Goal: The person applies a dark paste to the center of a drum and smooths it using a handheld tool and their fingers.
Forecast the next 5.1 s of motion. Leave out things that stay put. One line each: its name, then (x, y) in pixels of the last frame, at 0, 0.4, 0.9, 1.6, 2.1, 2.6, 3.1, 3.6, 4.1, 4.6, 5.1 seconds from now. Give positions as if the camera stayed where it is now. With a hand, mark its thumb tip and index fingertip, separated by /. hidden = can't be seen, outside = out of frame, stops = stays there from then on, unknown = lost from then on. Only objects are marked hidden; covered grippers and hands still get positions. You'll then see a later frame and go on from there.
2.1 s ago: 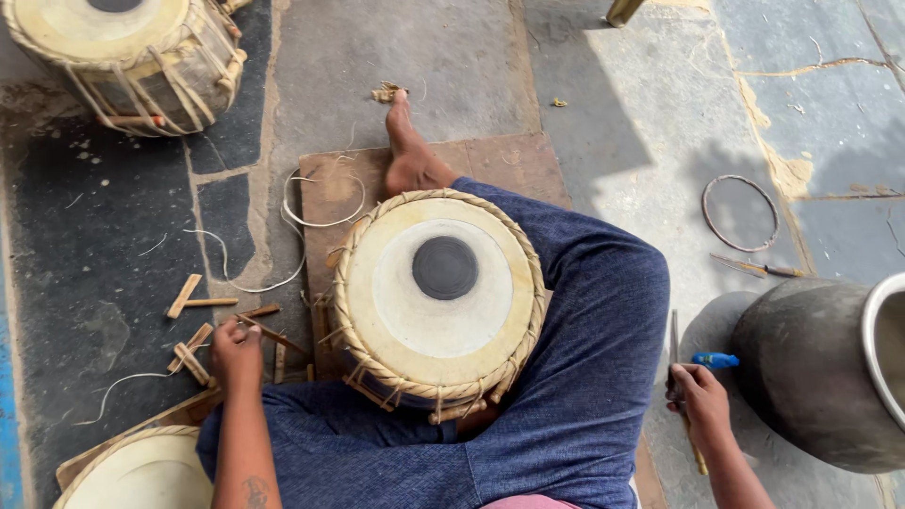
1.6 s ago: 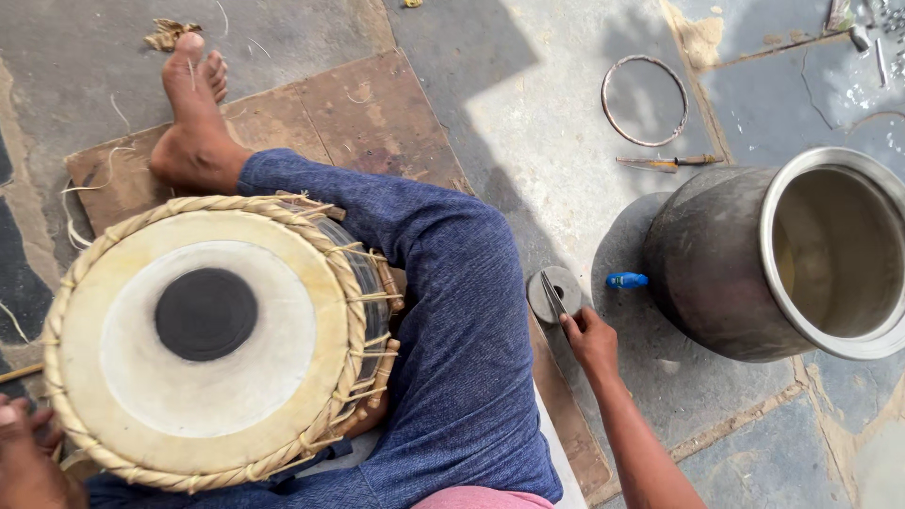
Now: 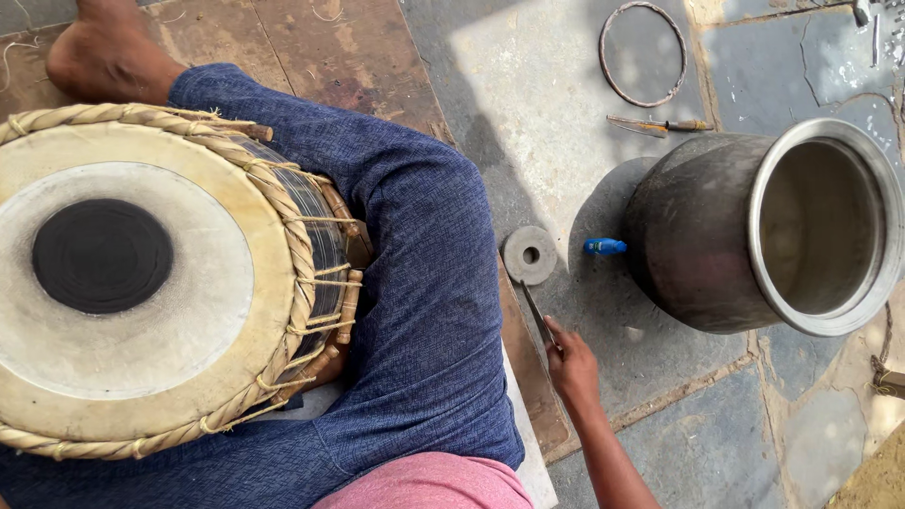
laced tabla drum with black center: (134, 280) (165, 308) (135, 309) (134, 287) (158, 290) (146, 287) (159, 291) (183, 277) (199, 272) (199, 272) (200, 260)
metal scraping blade with yellow-green handle: (549, 339) (564, 273) (550, 247) (544, 300) (548, 245) (533, 280) (541, 294) (542, 252) (553, 222) (235, 210) (165, 278)
left hand: (18, 162)/(6, 138) (13, 246)/(11, 217) outside outside outside outside outside (1, 248)/outside outside/(24, 443) outside (22, 184)/(53, 150)
right hand: (554, 343)/(550, 315) (555, 261)/(568, 275) (547, 238)/(558, 248) (554, 313)/(540, 281) (543, 242)/(533, 218) (533, 273)/(541, 281) (551, 314)/(534, 276) (539, 244)/(551, 257) (559, 195)/(549, 169) (190, 231)/(139, 207) (129, 297)/(37, 284)

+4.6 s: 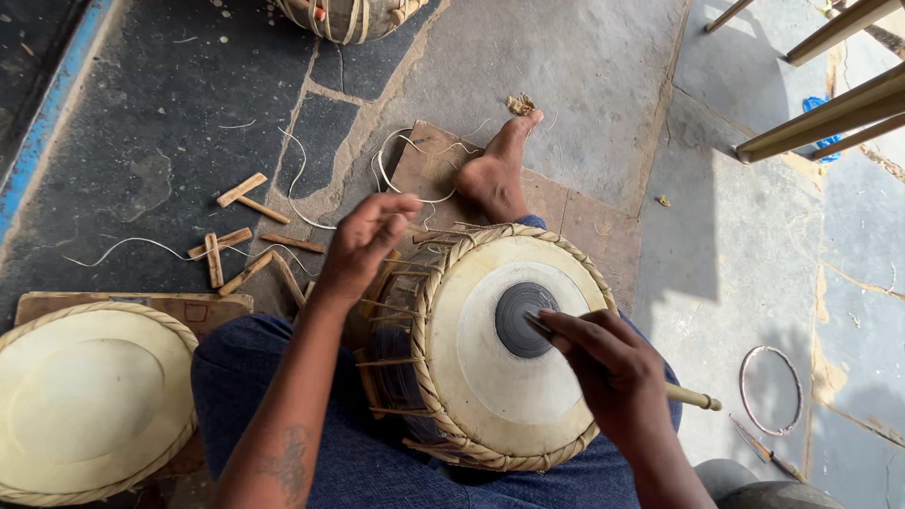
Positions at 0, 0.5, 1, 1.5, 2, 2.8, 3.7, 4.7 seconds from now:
metal scraping blade with yellow-green handle: (622, 368) (579, 387) (600, 356) (578, 358) (592, 356) (577, 352) (578, 378) (578, 376)
left hand: (399, 223)/(413, 206) (477, 253)/(486, 237) (461, 279)/(468, 258) (425, 281)/(435, 266) (450, 229)/(461, 212) (478, 250)/(477, 251) (472, 249)/(471, 249) (468, 247)/(465, 248)
right hand: (558, 348)/(551, 319) (493, 360)/(471, 323) (510, 332)/(493, 293) (473, 344)/(458, 324) (488, 339)/(468, 315) (469, 346)/(450, 330) (479, 389)/(451, 360) (475, 390)/(450, 364)

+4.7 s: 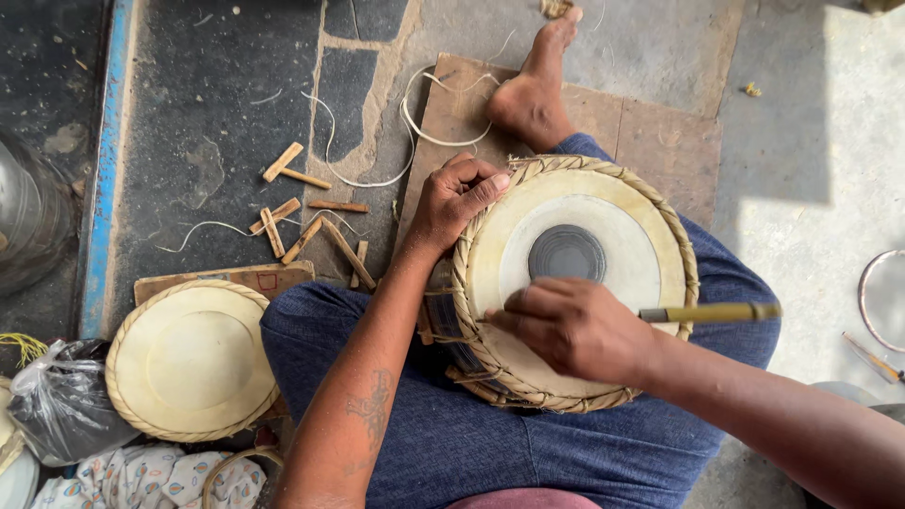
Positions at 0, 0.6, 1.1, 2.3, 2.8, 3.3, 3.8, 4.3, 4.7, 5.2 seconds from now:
laced tabla drum with black center: (563, 286) (562, 301) (570, 306) (576, 300) (573, 310) (573, 282) (570, 293) (574, 295) (575, 295) (581, 291)
metal scraping blade with yellow-green handle: (631, 315) (659, 306) (647, 316) (650, 337) (644, 295) (650, 337) (642, 259) (651, 326) (645, 298) (648, 296)
left hand: (502, 184)/(501, 186) (512, 171)/(515, 145) (542, 207)/(564, 181) (533, 194)/(554, 178) (532, 202)/(553, 185) (504, 194)/(515, 168) (548, 181)/(562, 167) stops
right hand: (517, 336)/(488, 313) (549, 293)/(528, 271) (534, 338)/(501, 314) (536, 357)/(498, 326) (528, 306)/(500, 272) (541, 352)/(508, 322) (543, 265)/(509, 237) (540, 346)/(505, 324) (532, 326)/(496, 305) (516, 316)/(489, 296)

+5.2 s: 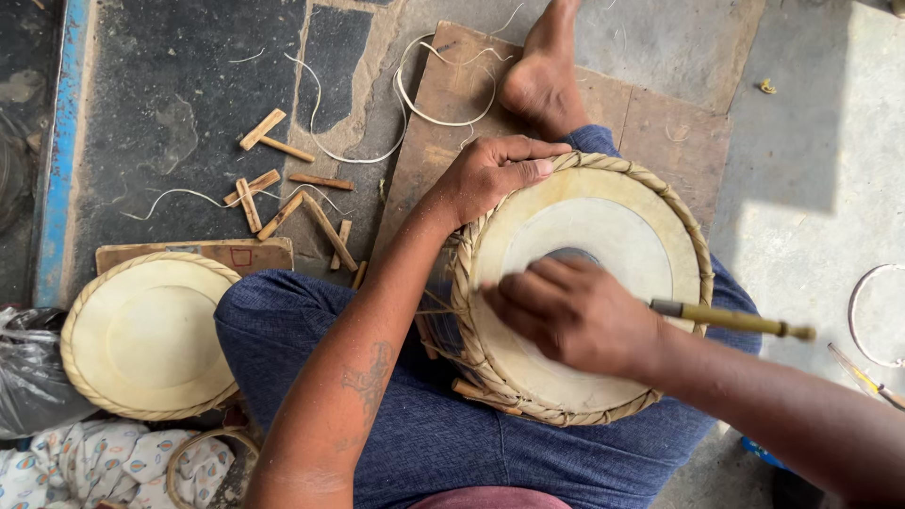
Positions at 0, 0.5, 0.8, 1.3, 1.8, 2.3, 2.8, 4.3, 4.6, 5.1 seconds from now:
metal scraping blade with yellow-green handle: (645, 307) (654, 332) (649, 278) (647, 288) (646, 309) (647, 301) (638, 268) (653, 268) (651, 277) (661, 340)
left hand: (547, 169)/(564, 156) (509, 179)/(515, 150) (548, 161)/(565, 147) (543, 163)/(564, 149) (543, 166)/(566, 151) (537, 162)/(563, 147) (533, 160)/(558, 150) (540, 164)/(562, 158) (540, 168)/(561, 162) (534, 165)/(554, 156)
right hand: (505, 314)/(479, 291) (536, 326)/(512, 304) (530, 258)/(504, 234) (531, 291)/(503, 262) (519, 336)/(490, 313) (516, 329)/(487, 304) (523, 269)/(494, 243) (538, 289)/(505, 253) (532, 296)/(499, 261) (528, 370)/(500, 344)

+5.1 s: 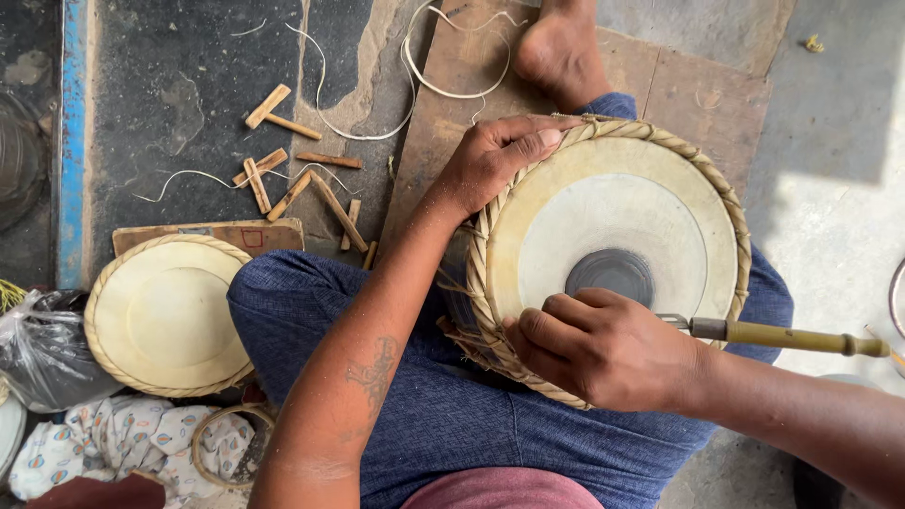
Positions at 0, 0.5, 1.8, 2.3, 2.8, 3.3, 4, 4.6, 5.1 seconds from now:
metal scraping blade with yellow-green handle: (687, 327) (710, 328) (694, 304) (680, 240) (693, 302) (690, 235) (696, 249) (700, 277) (695, 281)
left hand: (550, 139)/(572, 127) (523, 143)/(530, 125) (582, 110)/(593, 105) (571, 126)/(583, 118) (565, 114)/(575, 107) (580, 125)/(602, 111) (585, 117)/(604, 117) (594, 108)/(614, 117) (580, 106)/(597, 120)
right hand: (543, 357)/(513, 331) (582, 329)/(549, 306) (550, 320)/(517, 291) (534, 261)/(506, 228) (534, 337)/(511, 319) (556, 223)/(527, 192) (567, 248)/(542, 220) (549, 285)/(514, 264) (554, 285)/(519, 250)

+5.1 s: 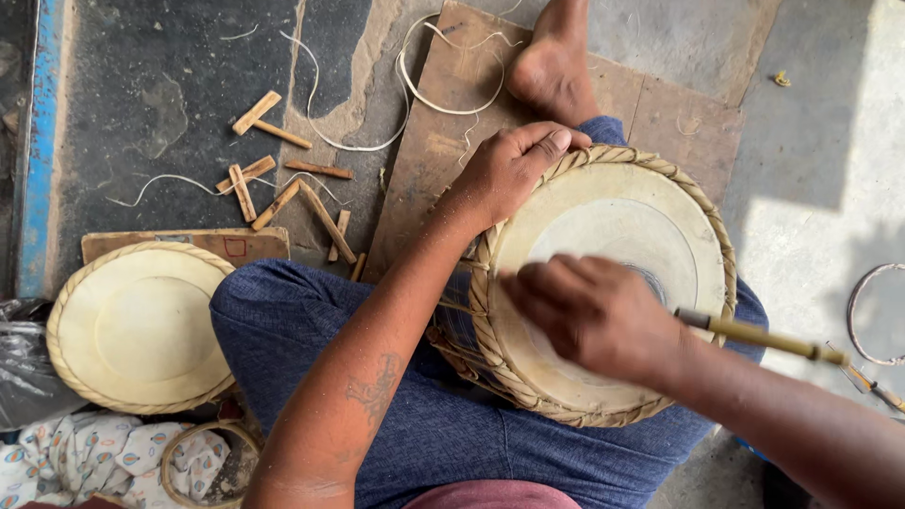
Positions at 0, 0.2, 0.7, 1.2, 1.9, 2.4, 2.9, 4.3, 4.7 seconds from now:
metal scraping blade with yellow-green handle: (672, 314) (680, 353) (682, 278) (670, 338) (677, 296) (671, 339) (693, 276) (675, 281) (671, 301)
left hand: (564, 136)/(578, 150) (540, 147)/(553, 150) (558, 145)/(577, 146) (561, 134)/(580, 143) (564, 129)/(582, 144) (554, 125)/(572, 137) (569, 145)/(591, 138) (552, 147)/(575, 151) (536, 124)/(567, 146)
right hand: (537, 312)/(504, 277) (549, 360)/(516, 335) (547, 253)/(525, 222) (533, 329)/(504, 304) (537, 282)/(500, 267) (518, 320)/(494, 297) (566, 229)/(540, 207) (562, 247)/(533, 220) (548, 266)/(516, 234)

